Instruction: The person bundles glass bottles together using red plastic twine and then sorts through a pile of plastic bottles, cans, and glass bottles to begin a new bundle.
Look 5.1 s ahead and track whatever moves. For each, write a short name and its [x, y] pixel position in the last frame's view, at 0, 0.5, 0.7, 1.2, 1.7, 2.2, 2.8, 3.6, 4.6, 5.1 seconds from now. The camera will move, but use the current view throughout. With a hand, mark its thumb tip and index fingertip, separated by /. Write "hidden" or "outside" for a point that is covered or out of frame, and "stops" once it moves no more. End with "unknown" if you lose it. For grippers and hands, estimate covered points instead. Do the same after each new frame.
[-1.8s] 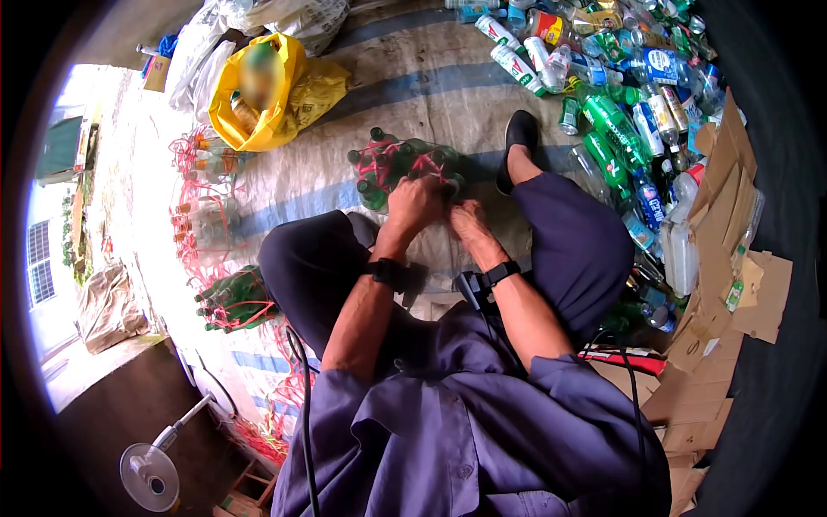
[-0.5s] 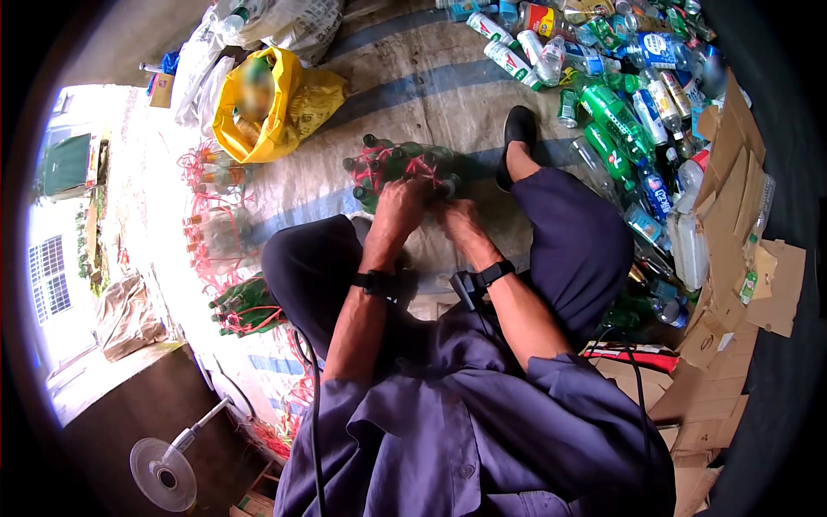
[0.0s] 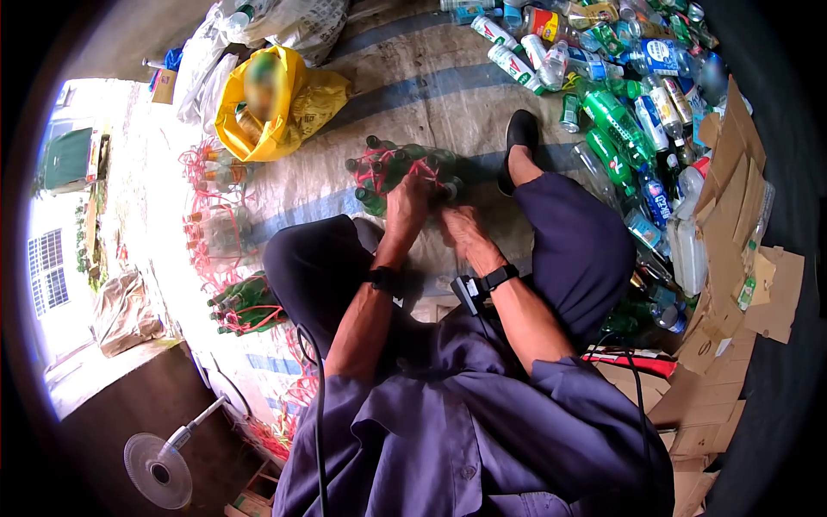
red plastic twine: [426, 174] [428, 173] [428, 174] [426, 176] [430, 197] [432, 187] stops
left hand: [425, 181]/[423, 183] [419, 179]/[420, 182] [419, 185]/[420, 187] [420, 185]/[418, 184] [412, 202]/[407, 204] [408, 185]/[404, 188] stops
right hand: [435, 203]/[442, 214] [446, 209]/[455, 209] [442, 207]/[449, 207] [445, 208]/[451, 207] [447, 199]/[447, 203] [449, 201]/[454, 203] [446, 212]/[447, 213] [445, 207]/[450, 209] [450, 193]/[445, 198] [430, 192]/[433, 203]

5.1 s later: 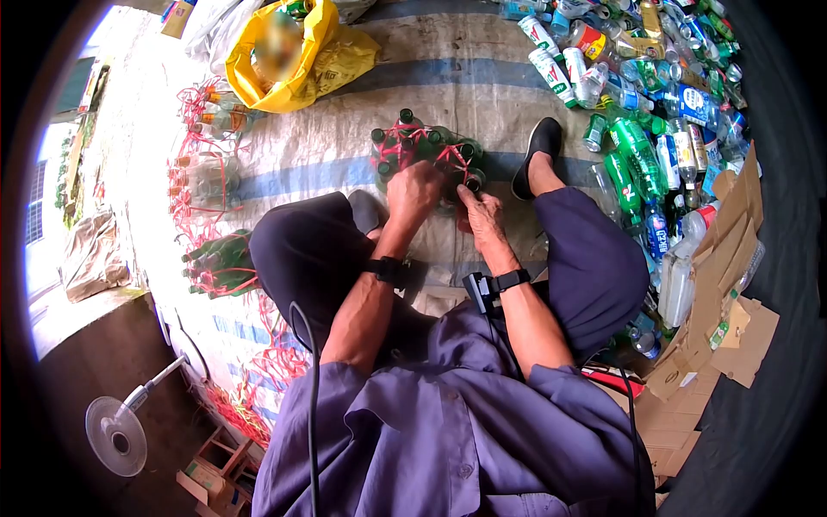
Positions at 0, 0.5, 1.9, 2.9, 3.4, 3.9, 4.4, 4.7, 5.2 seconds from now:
left hand: [439, 172]/[432, 172] [438, 169]/[433, 173] [460, 183]/[457, 183] [454, 173]/[451, 171] [455, 170]/[457, 163] [447, 151]/[448, 147] [450, 153]/[455, 148] [464, 199]/[469, 192] [459, 181]/[456, 180]
right hand: [460, 182]/[458, 193] [472, 192]/[467, 192] [471, 194]/[463, 192] [467, 202]/[461, 198] [468, 205]/[467, 203] [469, 198]/[467, 203] [470, 195]/[466, 198] [480, 191]/[477, 196] [494, 175]/[485, 178]

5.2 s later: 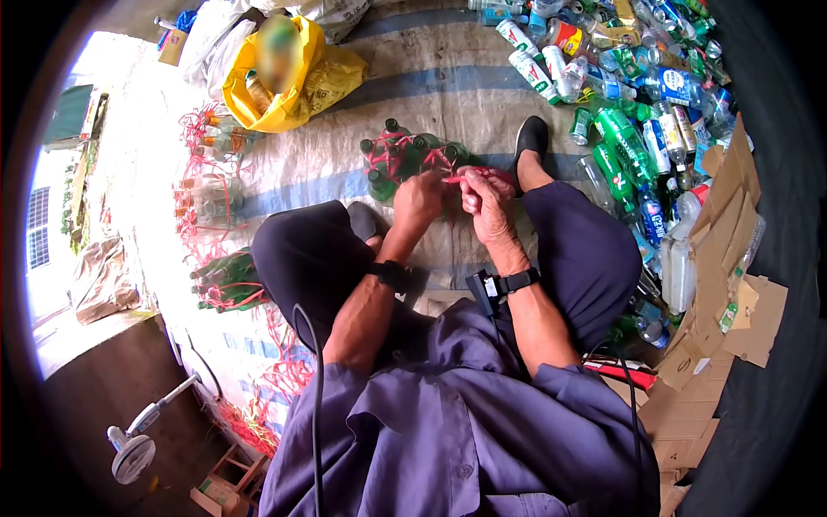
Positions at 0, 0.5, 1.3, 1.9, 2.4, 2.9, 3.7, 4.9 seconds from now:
red plastic twine: [454, 178] [448, 165] [446, 161] [449, 170] stops
left hand: [444, 181]/[442, 180] [433, 162]/[429, 166] [436, 164]/[423, 161] [440, 185]/[441, 179] [442, 191]/[446, 186] [443, 192]/[447, 187] [438, 192]/[446, 185] [440, 192]/[445, 178]
right hand: [472, 169]/[464, 173] [470, 191]/[468, 197] [455, 188]/[452, 190] [453, 189]/[456, 190] [457, 187]/[462, 191] stops

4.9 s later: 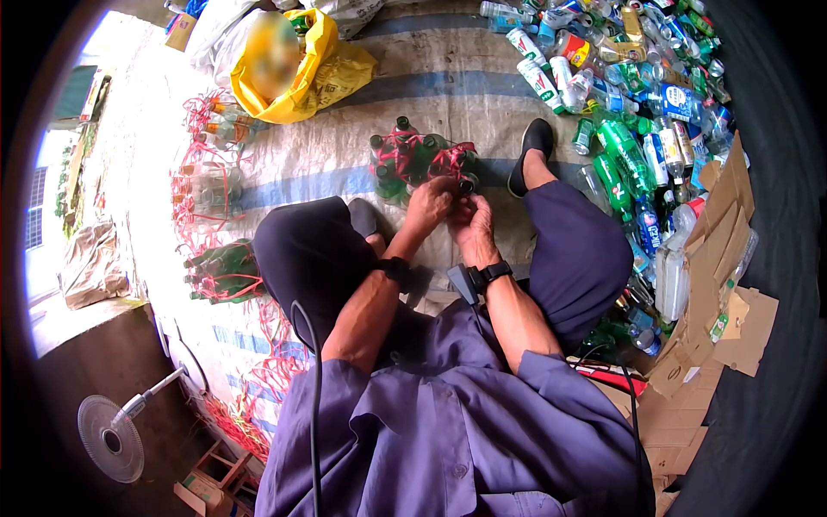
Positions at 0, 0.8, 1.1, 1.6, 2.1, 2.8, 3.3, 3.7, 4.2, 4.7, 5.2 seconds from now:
red plastic twine: [457, 177] [460, 174] [462, 194] [465, 189] [466, 205] [457, 202] [462, 202] [465, 203] [467, 201] [458, 194] [460, 193]
left hand: [448, 192]/[454, 179] [446, 191]/[454, 182] [447, 193]/[452, 182] [450, 189]/[453, 185] [452, 185]/[454, 185] [452, 184]/[454, 185] [452, 184]/[455, 181] [451, 179]/[453, 178] [452, 173]/[452, 170] [450, 152]/[453, 150] [442, 167]/[446, 162]
right hand: [470, 189]/[470, 195] [475, 194]/[474, 195] [485, 187]/[483, 186] [487, 185]/[484, 175] [489, 219]/[495, 221] [462, 196]/[464, 200] [472, 211]/[481, 221] [473, 210]/[482, 217] [473, 207]/[480, 212] [471, 193]/[465, 199] [480, 191]/[476, 199]

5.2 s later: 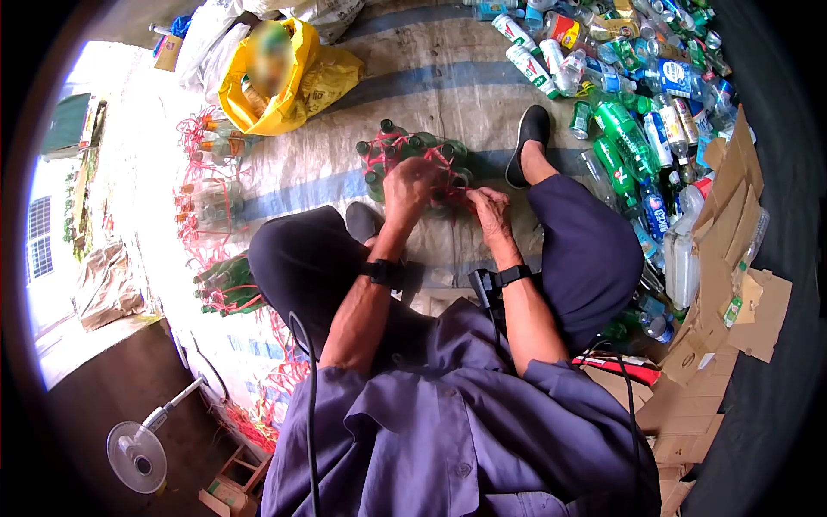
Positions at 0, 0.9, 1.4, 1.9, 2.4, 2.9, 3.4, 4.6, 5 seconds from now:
left hand: [428, 168]/[432, 162] [430, 166]/[430, 167] [422, 151]/[423, 153] [407, 127]/[407, 127] [403, 115]/[399, 113] [400, 109]/[399, 106] [435, 111]/[435, 110] [448, 194]/[443, 190] [446, 194]/[441, 191]
right hand: [471, 188]/[468, 196] [469, 188]/[466, 194] [471, 187]/[469, 191] [460, 194]/[457, 195] [456, 190]/[457, 191] [451, 192]/[451, 193] [456, 189]/[452, 198] [447, 197]/[442, 200] [459, 187]/[455, 196]

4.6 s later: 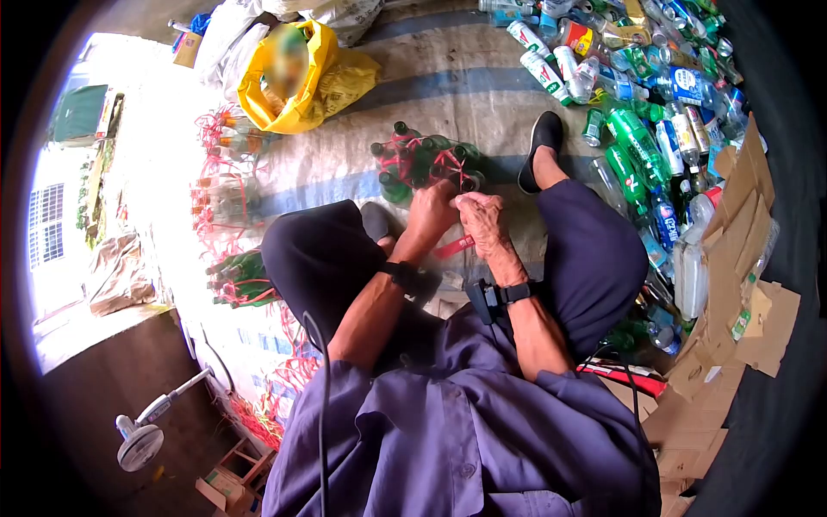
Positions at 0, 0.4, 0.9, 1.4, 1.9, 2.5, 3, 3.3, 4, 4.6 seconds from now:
red plastic twine: [455, 203] [462, 197] [467, 199] [465, 194] [470, 203] [468, 204] [468, 204] [468, 202] [465, 198] [463, 185]
left hand: [459, 195]/[455, 191] [457, 195]/[452, 193] [462, 198]/[459, 186] [462, 189]/[459, 187] [456, 176]/[456, 177] stops
right hand: [457, 198]/[452, 201] [470, 188]/[465, 198] [475, 199]/[472, 206] [473, 195]/[471, 204] [469, 195]/[464, 205] [474, 194]/[465, 200] [470, 193]/[466, 204] [469, 194]/[465, 203] [464, 189]/[466, 205] [461, 183]/[463, 202]

